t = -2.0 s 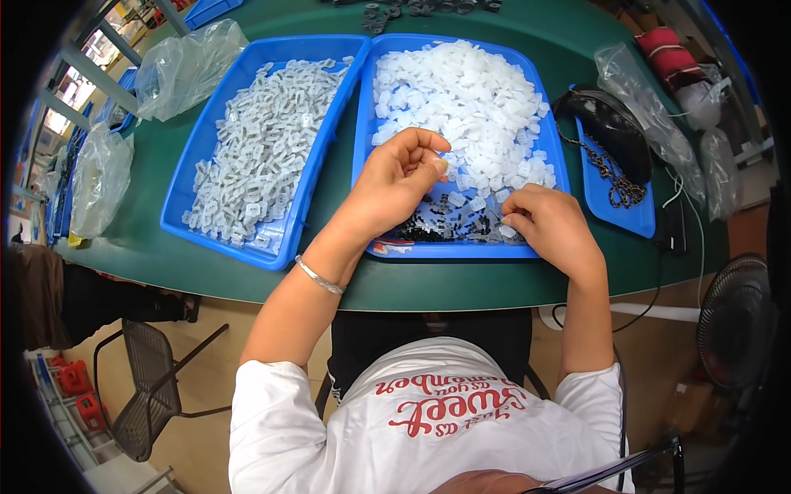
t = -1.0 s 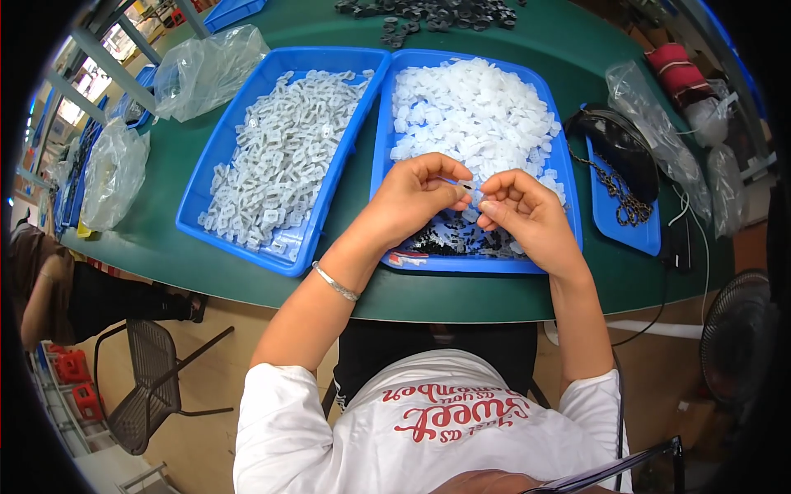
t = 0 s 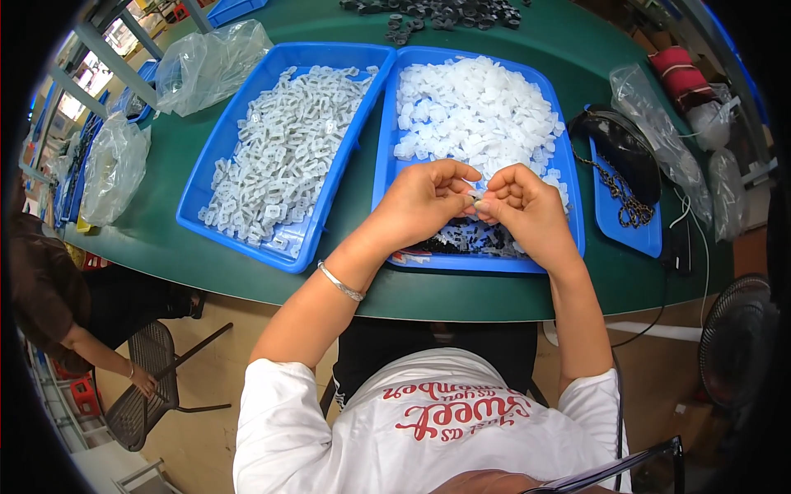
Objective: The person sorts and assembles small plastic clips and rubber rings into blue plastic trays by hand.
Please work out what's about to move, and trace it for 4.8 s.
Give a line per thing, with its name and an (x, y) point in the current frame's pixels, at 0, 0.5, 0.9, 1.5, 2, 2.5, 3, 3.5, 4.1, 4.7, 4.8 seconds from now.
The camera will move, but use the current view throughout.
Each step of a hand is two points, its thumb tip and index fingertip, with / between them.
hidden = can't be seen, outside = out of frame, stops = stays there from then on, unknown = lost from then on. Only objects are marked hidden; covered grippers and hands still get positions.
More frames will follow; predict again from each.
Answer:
small translucent white plastic clip: (477, 195) (476, 199) (480, 195) (477, 192) (406, 122) hidden hidden hidden hidden hidden hidden
left hand: (469, 200)/(475, 180) (465, 201)/(472, 189) (476, 204)/(480, 192) (470, 190)/(474, 182) (399, 131)/(402, 117) (405, 174)/(409, 152) (465, 193)/(467, 188) (473, 167)/(469, 163) (470, 172)/(479, 160) (470, 187)/(480, 173) (468, 189)/(477, 175)
right hand: (485, 198)/(490, 190) (486, 206)/(490, 197) (484, 202)/(488, 197) (488, 196)/(482, 189) (493, 200)/(491, 197) (475, 228)/(473, 220) (472, 230)/(473, 226) (475, 230)/(475, 220) (488, 213)/(488, 213) (493, 187)/(494, 186) (490, 186)/(492, 186)

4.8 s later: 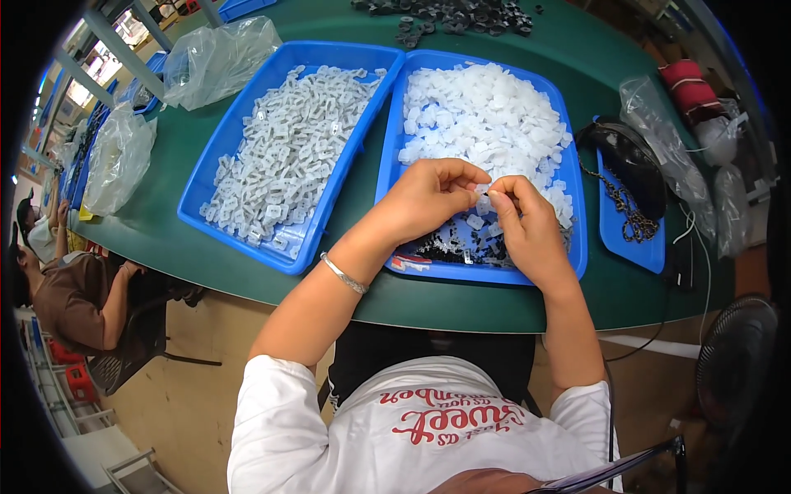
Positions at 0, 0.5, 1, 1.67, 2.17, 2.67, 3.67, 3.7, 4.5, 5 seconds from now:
right hand: (494, 196)/(497, 196) (494, 185)/(495, 187) (497, 184)/(506, 180) (540, 235)/(537, 228) (533, 241)/(538, 237) (513, 214)/(511, 208) (495, 199)/(495, 190) stops

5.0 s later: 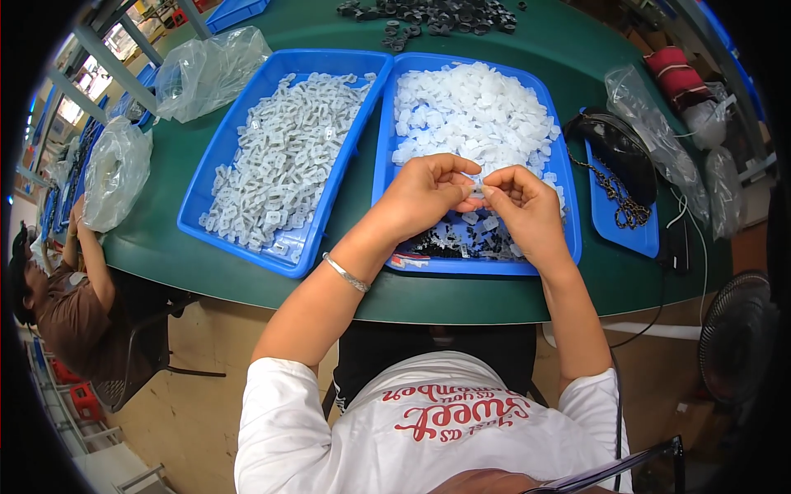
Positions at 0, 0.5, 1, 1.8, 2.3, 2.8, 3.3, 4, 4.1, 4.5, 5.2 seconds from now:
small translucent white plastic clip: (477, 185) (459, 158) hidden hidden hidden hidden hidden hidden hidden hidden hidden
small translucent white plastic clip: hidden hidden hidden (435, 164) (458, 183) (464, 191) (465, 189) stops
left hand: (472, 189)/(477, 173) (455, 164)/(458, 151) (280, 136)/(278, 118) (420, 180)/(425, 175) (458, 188)/(459, 177) (463, 196)/(466, 184) (458, 190)/(467, 182) (462, 187)/(465, 186) (462, 188)/(465, 188) (474, 197)/(469, 196) (469, 188)/(470, 182)
right hand: (486, 191)/(485, 187) (489, 188)/(488, 179) (479, 240)/(475, 227) (462, 236)/(463, 232) (474, 209)/(471, 202) (480, 197)/(475, 189) (482, 191)/(480, 179) (476, 191)/(483, 172) (476, 191)/(484, 171) (478, 196)/(482, 182) (513, 234)/(511, 226)

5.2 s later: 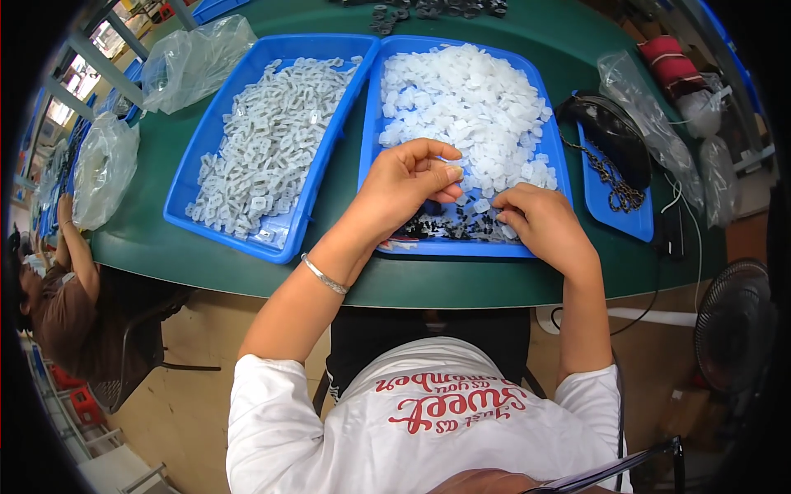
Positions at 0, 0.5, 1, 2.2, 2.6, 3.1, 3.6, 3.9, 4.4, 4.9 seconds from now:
left hand: (458, 168)/(460, 162) (452, 172)/(457, 169) (452, 176)/(453, 166) (455, 173)/(452, 162) (452, 170)/(452, 157) (454, 174)/(456, 158) (449, 167)/(452, 156) (459, 173)/(459, 159) (264, 120)/(248, 108) (437, 171)/(444, 151)
right hand: (505, 216)/(502, 207) (502, 191)/(500, 196) (479, 177)/(469, 171) (475, 169)/(472, 152) (470, 170)/(471, 152) (467, 174)/(466, 160) (472, 175)/(468, 165) (469, 176)/(466, 164) (466, 218)/(463, 204) (451, 227)/(451, 219)

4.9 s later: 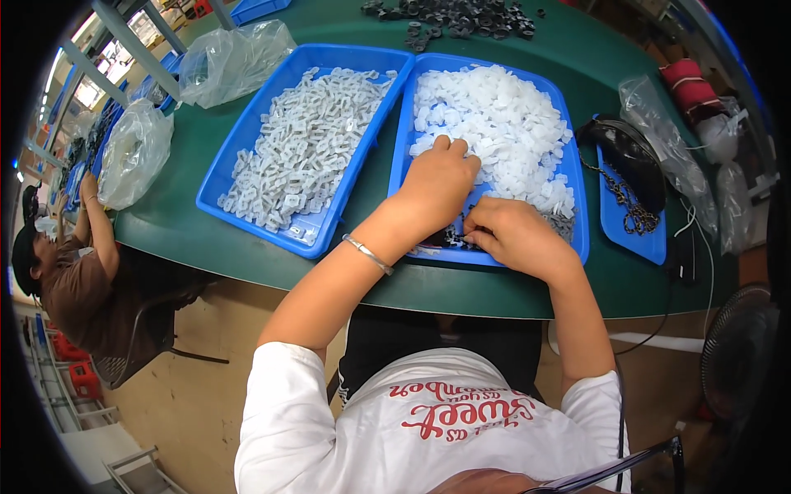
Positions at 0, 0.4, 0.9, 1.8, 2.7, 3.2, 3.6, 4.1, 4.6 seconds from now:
small translucent white plastic clip: hidden hidden (473, 169) (485, 173) (484, 175) (486, 175) (482, 169) (485, 175) (498, 176)
left hand: (463, 185)/(471, 166) (463, 172)/(464, 165) (469, 174)/(470, 164) (480, 169)/(481, 183) (477, 172)/(480, 172) (480, 172)/(484, 168) (470, 173)/(477, 157) (476, 175)/(481, 162) (496, 190)/(495, 173)
right hand: (473, 238)/(474, 230) (477, 234)/(479, 232) (491, 200)/(488, 193) (501, 179)/(506, 172) (494, 180)/(501, 173) (499, 180)/(498, 172) (492, 178)/(495, 162) (493, 178)/(503, 161) (501, 186)/(504, 166)

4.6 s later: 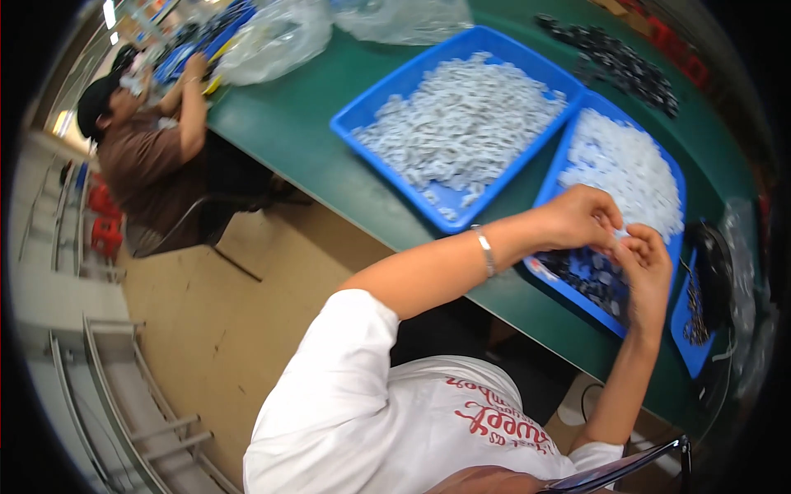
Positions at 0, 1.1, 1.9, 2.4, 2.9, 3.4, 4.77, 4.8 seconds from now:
small translucent white plastic clip: (619, 235) (617, 219) (606, 232) (605, 233) (603, 239) (611, 237) stops
left hand: (615, 246)/(618, 231) (614, 223)/(615, 214) (608, 234)/(610, 227) (607, 236)/(609, 230) (604, 241)/(609, 238) (607, 236)/(613, 229) (604, 229)/(607, 216) (604, 229)/(607, 216)
right hand: (617, 244)/(625, 228) (634, 247)/(642, 231) (625, 313)/(627, 296) (625, 317)/(629, 305) (633, 299)/(633, 293) (622, 244)/(621, 235) (616, 240)/(618, 226) (616, 241)/(618, 227)

